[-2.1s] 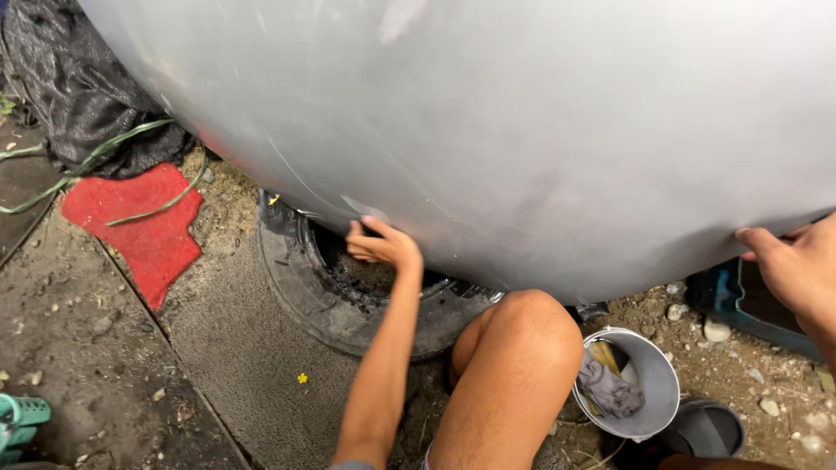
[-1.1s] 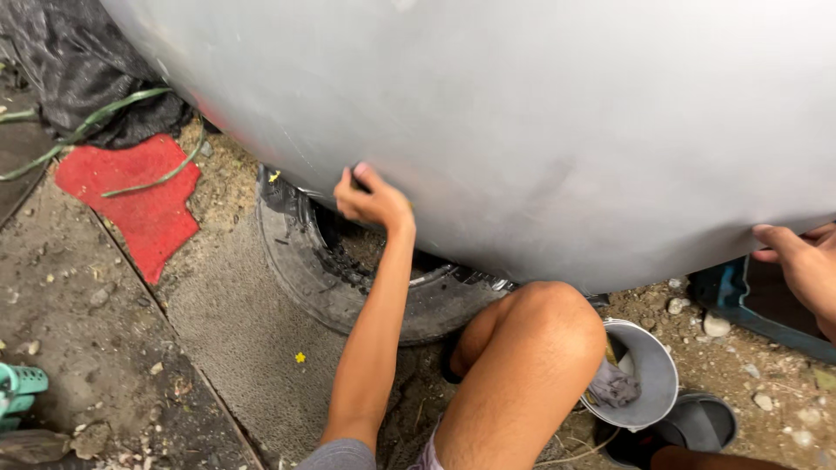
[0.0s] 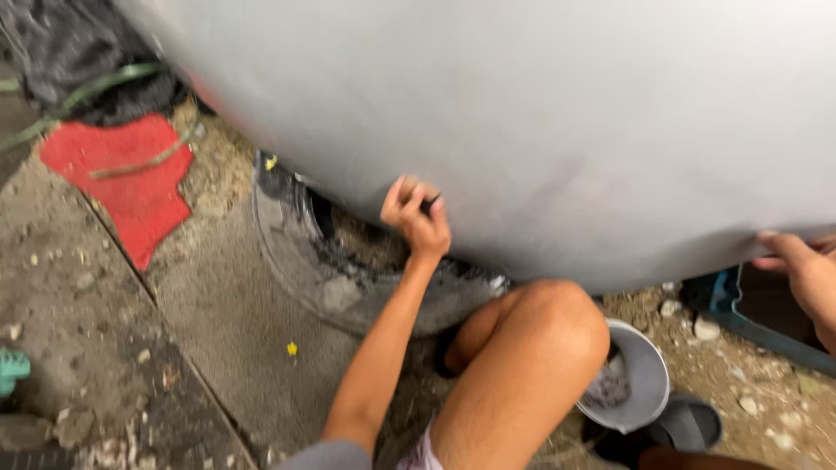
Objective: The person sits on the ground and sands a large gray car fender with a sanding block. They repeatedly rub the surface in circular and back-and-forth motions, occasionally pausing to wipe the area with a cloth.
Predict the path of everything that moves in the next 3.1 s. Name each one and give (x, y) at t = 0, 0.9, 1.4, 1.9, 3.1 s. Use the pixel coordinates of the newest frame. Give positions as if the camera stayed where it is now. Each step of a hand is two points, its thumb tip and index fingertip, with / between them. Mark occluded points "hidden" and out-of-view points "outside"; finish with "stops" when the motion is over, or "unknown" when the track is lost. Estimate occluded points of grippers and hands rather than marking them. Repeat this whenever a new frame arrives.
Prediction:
sanding block with sandpaper: (427, 204) (407, 218) (501, 181) (450, 89) (329, 147)
left hand: (441, 191)/(417, 176) (443, 211)/(439, 211) (516, 196)/(517, 178) (480, 109)/(477, 80) (347, 146)/(352, 143)
right hand: (761, 224)/(758, 220) (756, 232)/(769, 222) (752, 231)/(775, 226) (750, 236)/(825, 210) (614, 369)/(621, 366)

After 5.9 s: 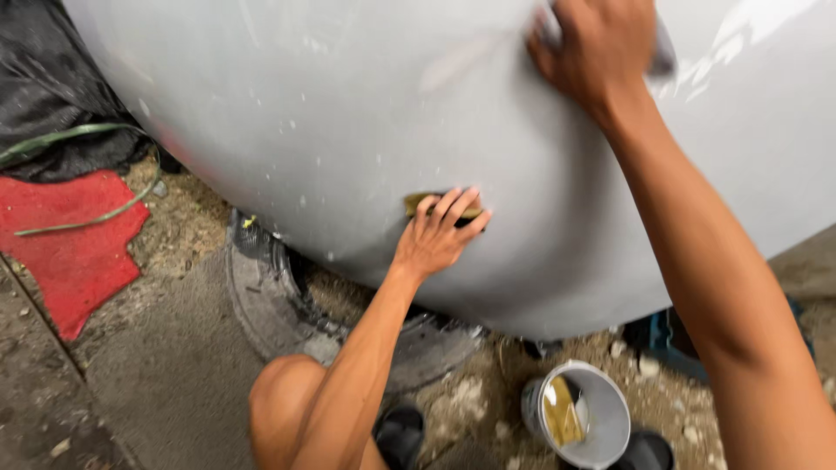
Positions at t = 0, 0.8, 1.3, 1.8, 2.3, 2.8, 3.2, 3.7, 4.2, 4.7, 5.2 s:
sanding block with sandpaper: (441, 206) (408, 189) (477, 261) (479, 176) (418, 129) (520, 244) (533, 297) (542, 300) (532, 297) (542, 288) (537, 264)
gray cloth: (653, 50) (583, 389) (561, 395) stops
left hand: (467, 225)/(491, 211) (428, 198)/(398, 160) (491, 272)/(525, 279) (491, 207)/(493, 173) (454, 160)/(449, 129) (542, 266)/(559, 268) (549, 320)/(583, 328) (559, 324)/(577, 319) (522, 317)/(546, 325) (551, 313)/(577, 312) (551, 298)/(576, 303)
right hand: (552, 45)/(576, 39) (555, 411)/(550, 380) (668, 275)/(675, 260) (659, 267)/(680, 267) (655, 270)/(679, 268) (690, 266)/(674, 276) (687, 265)/(660, 287) (666, 261)/(644, 281) (657, 258)/(636, 273) (645, 266)/(639, 276) (651, 267)/(642, 281)

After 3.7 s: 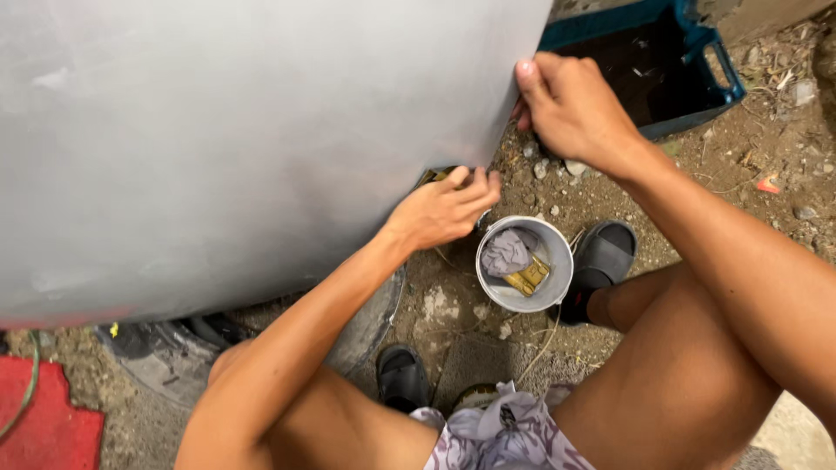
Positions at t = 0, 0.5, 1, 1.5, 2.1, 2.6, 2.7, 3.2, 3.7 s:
sanding block with sandpaper: (445, 176) (439, 177) (433, 168) (414, 148) (393, 120) (409, 126) (404, 122) (487, 4) (493, 38)
left hand: (474, 186)/(487, 171) (442, 203)/(468, 193) (457, 185)/(478, 167) (449, 171)/(474, 159) (416, 121)/(389, 85) (411, 118)/(391, 112) (411, 127)/(392, 121) (357, 101)/(331, 64) (362, 89)/(326, 29)
right hand: (516, 61)/(515, 93) (502, 66)/(501, 92) (496, 84)/(506, 93) (502, 80)/(511, 96) (446, 147)/(441, 98) (416, 177)/(417, 113) (420, 164)/(413, 116) (476, 47)/(484, 13) (506, 46)/(499, 51)

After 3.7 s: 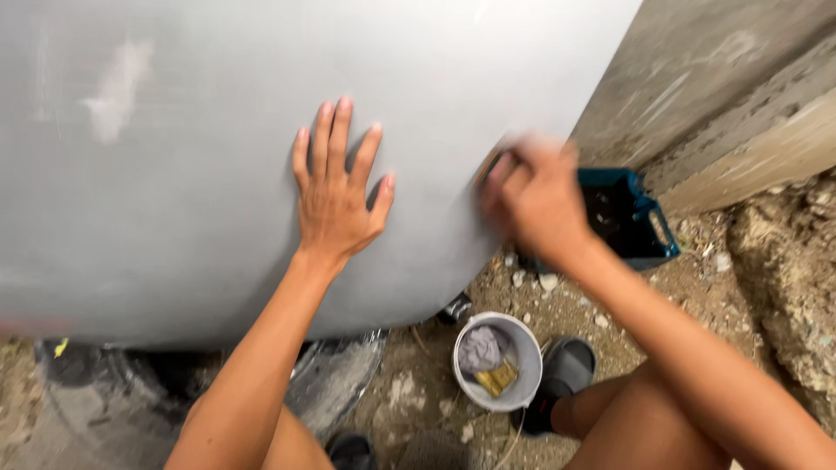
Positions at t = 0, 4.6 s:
left hand: (388, 179)/(374, 130) (405, 190)/(396, 148)
right hand: (507, 175)/(500, 177) outside

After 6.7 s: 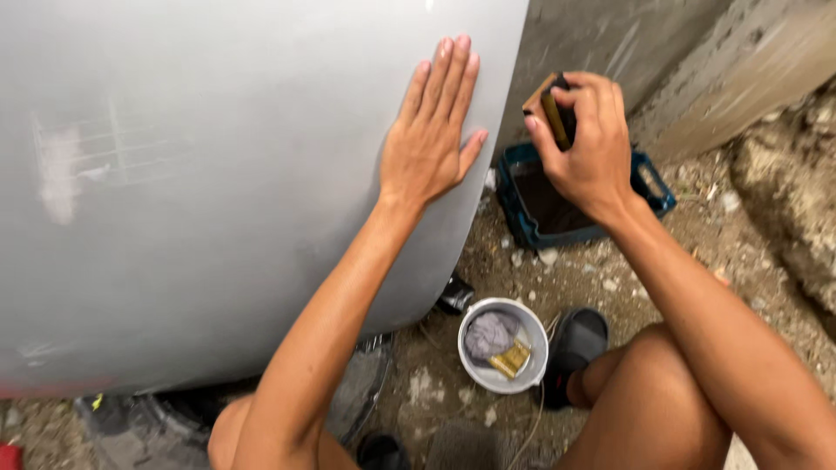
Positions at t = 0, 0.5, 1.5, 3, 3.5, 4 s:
sanding block with sandpaper: (551, 111) (521, 121) (448, 108) (518, 87) (408, 139) (455, 84)
left hand: (488, 125)/(470, 50) (448, 207)/(437, 145) (326, 238)/(290, 177) (349, 242)/(293, 179) (346, 239)/(294, 181) (333, 239)/(308, 182)
right hand: (534, 121)/(564, 102) (503, 136)/(531, 109) (442, 130)/(459, 112) (493, 83)/(507, 68) (412, 159)/(422, 132) (448, 112)/(460, 90)

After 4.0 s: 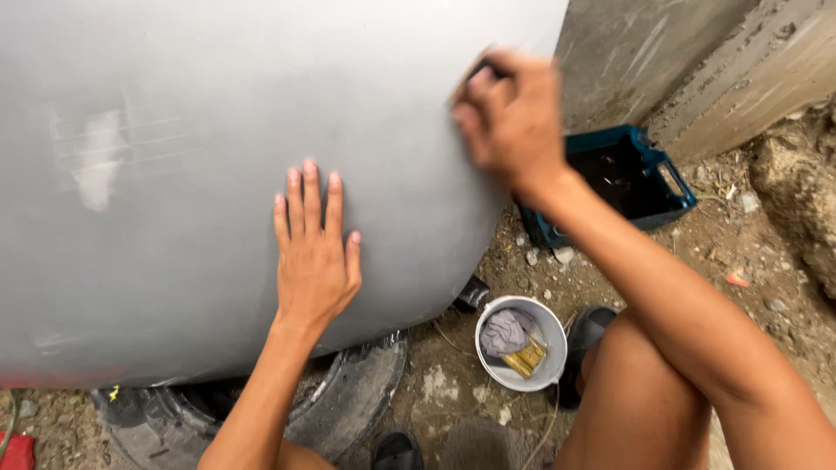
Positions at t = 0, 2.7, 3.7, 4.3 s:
sanding block with sandpaper: (478, 78) hidden outside outside
left hand: (352, 234)/(328, 175) (255, 181)/(210, 144) (207, 208)/(175, 171) (255, 186)/(222, 151)

